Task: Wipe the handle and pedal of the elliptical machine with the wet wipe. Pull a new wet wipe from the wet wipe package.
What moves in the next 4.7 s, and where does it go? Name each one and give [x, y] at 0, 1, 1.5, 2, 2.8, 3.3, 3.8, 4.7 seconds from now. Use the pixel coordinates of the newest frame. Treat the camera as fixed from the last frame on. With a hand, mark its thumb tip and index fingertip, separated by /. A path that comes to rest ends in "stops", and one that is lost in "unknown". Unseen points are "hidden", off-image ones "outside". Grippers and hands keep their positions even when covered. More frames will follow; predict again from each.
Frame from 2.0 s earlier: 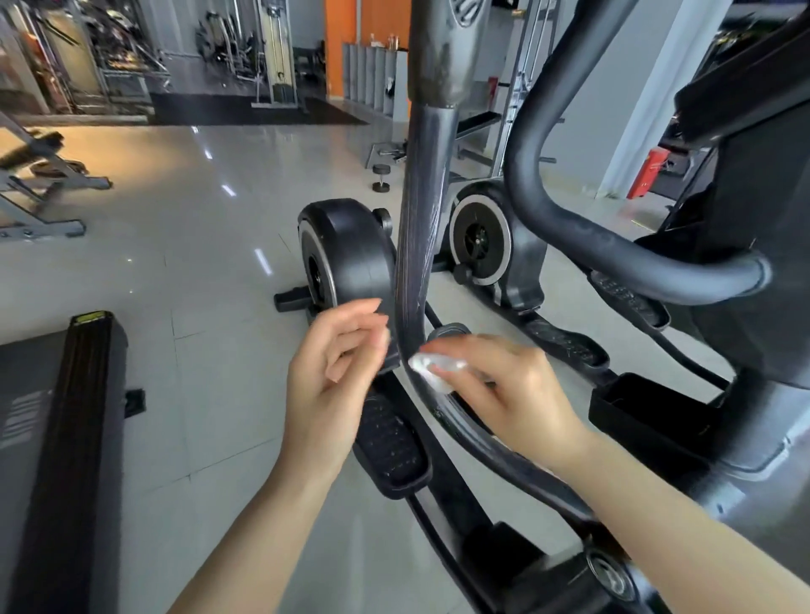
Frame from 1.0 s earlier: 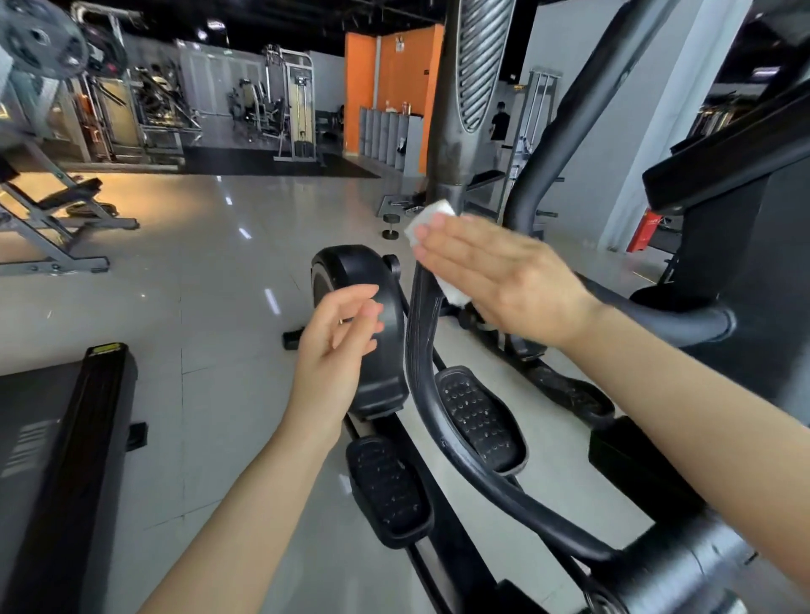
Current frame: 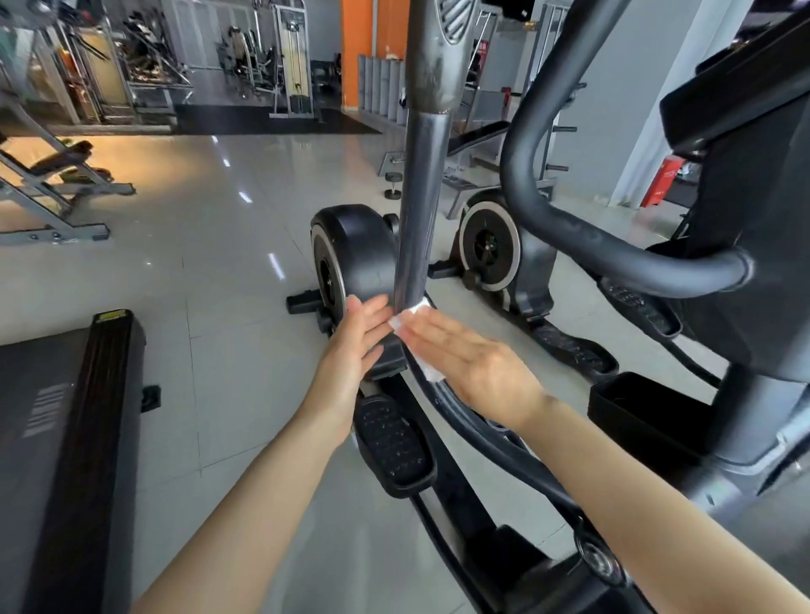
white wet wipe: [415, 335] [503, 486] [474, 430] [647, 504] outside outside outside outside
left hand: [357, 294]/[396, 293] [355, 378]/[383, 380] [446, 449]/[457, 445] [560, 497]/[577, 478] outside outside outside outside
right hand: [463, 349]/[406, 327] [521, 483]/[498, 481] [494, 442]/[462, 415] [656, 515]/[623, 486] outside outside outside outside

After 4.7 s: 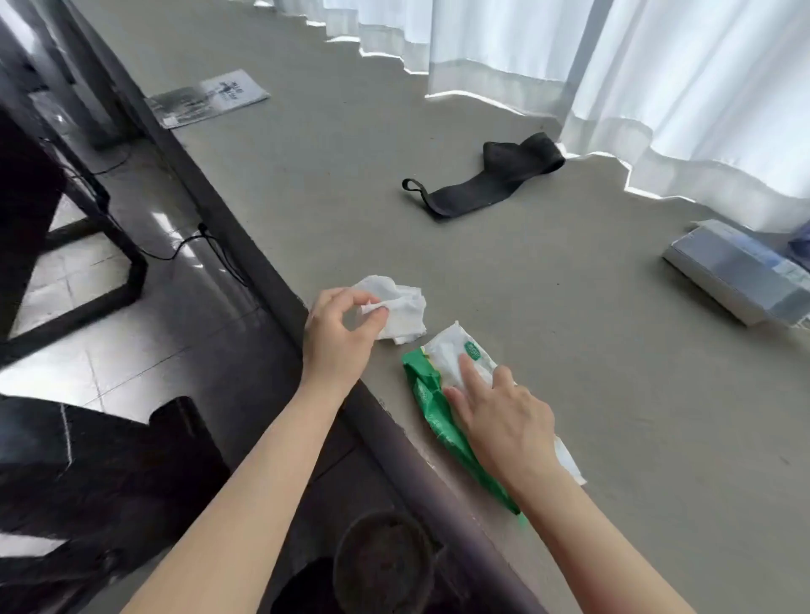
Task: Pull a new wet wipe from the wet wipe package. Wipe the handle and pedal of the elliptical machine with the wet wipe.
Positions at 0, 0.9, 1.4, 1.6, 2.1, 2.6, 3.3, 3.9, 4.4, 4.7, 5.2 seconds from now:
white wet wipe: [394, 314] [365, 276] hidden hidden hidden hidden hidden hidden hidden hidden hidden
white wet wipe: hidden [469, 414] outside outside hidden hidden hidden hidden hidden hidden hidden
left hand: [380, 308]/[381, 306] [459, 409]/[499, 381] outside outside unknown
right hand: [446, 381]/[458, 343] [513, 389]/[469, 405] outside outside unknown

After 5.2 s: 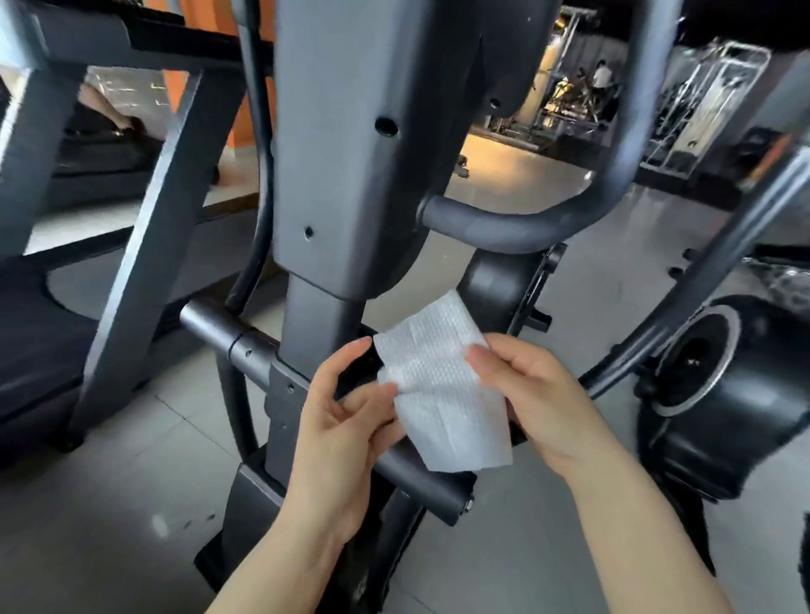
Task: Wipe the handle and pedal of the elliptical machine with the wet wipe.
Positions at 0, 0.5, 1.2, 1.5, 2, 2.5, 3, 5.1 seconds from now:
white wet wipe: [443, 384] [504, 404] [556, 403] [585, 381] [622, 305] [596, 206] [744, 25] [637, 137]
left hand: [399, 388]/[392, 348] [451, 402]/[486, 367] [532, 384]/[517, 314] [497, 355]/[505, 244] [608, 280]/[605, 285] [582, 185]/[574, 196] [525, 124]/[513, 102] [424, 123]/[450, 78]
right hand: [461, 343]/[445, 361] [535, 364]/[539, 393] [569, 347]/[573, 367] [605, 361]/[628, 380] [781, 257]/[597, 239] [635, 172]/[579, 175] [752, 21]/outside [659, 173]/[657, 99]

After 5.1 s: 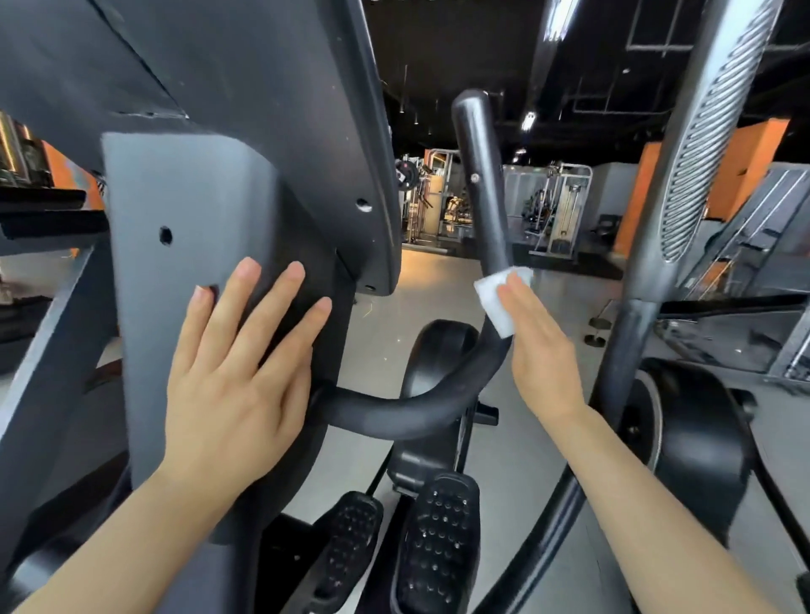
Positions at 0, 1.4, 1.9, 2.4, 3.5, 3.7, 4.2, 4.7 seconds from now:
white wet wipe: [501, 299] [371, 417] [472, 376] [519, 394] [646, 406] outside [648, 185] outside
left hand: [289, 337]/[309, 292] [246, 367]/[300, 317] [242, 371]/[298, 319] [249, 392]/[305, 324] [617, 327]/[605, 356] [635, 183]/[604, 176] [529, 105]/[524, 75] [538, 105]/[543, 28]
right hand: [530, 325]/[506, 270] [419, 448]/[388, 447] [489, 412]/[463, 375] [529, 424]/[518, 380] [675, 375]/[622, 341] outside [655, 225]/[648, 241] outside

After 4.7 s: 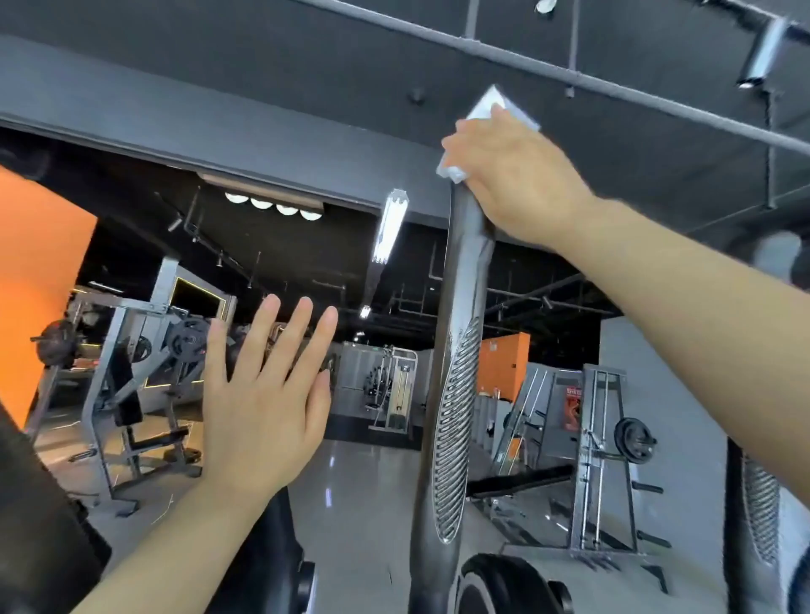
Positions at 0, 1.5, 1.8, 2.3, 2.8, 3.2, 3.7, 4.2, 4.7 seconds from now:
white wet wipe: [485, 124] [480, 241] [516, 139] [388, 537] [451, 382] [486, 488] [475, 310] [454, 605] outside
left hand: [315, 363]/[318, 301] [323, 372]/[323, 320] [341, 381]/[344, 326] [342, 547]/[348, 459] outside/[326, 562] [384, 583]/[399, 497] [443, 451]/[472, 418] outside/[413, 567] outside
right hand: [485, 168]/[471, 178] [483, 268]/[481, 220] [521, 154]/[508, 130] [416, 599]/[414, 609] [461, 429]/[430, 391] [506, 527]/[467, 486] [478, 341]/[471, 296] outside/[445, 578] outside

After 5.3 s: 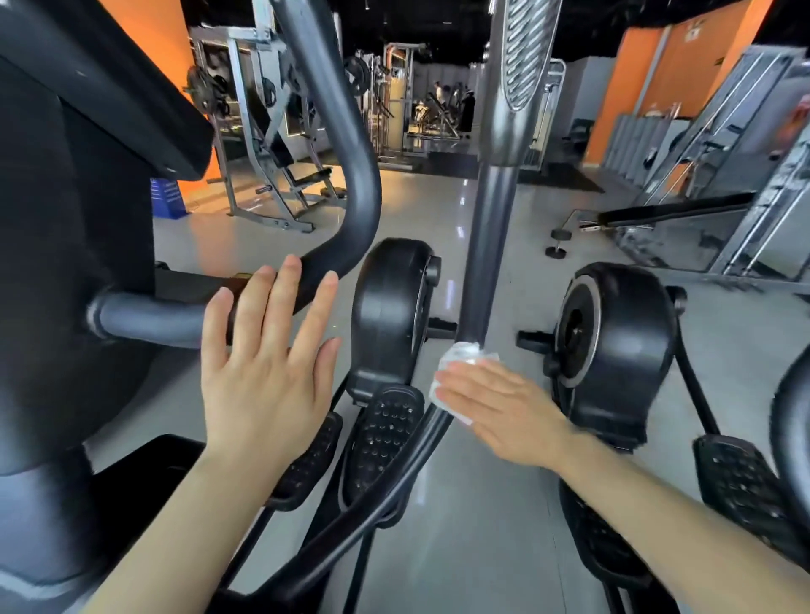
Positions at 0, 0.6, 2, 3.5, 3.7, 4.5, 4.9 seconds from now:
white wet wipe: [461, 376] [472, 284] [478, 269] [299, 546] [302, 557] [279, 582] [335, 554]
left hand: [322, 327]/[312, 269] [326, 328]/[314, 268] [347, 328]/[324, 270] [215, 557]/[216, 510] [210, 559]/[216, 512] [197, 559]/[218, 513] [191, 564]/[219, 511]
right hand: [465, 390]/[441, 375] [470, 314]/[455, 297] [493, 287]/[468, 262] [296, 567]/[282, 555] [310, 568]/[288, 555] outside/[257, 592] [347, 590]/[319, 564]

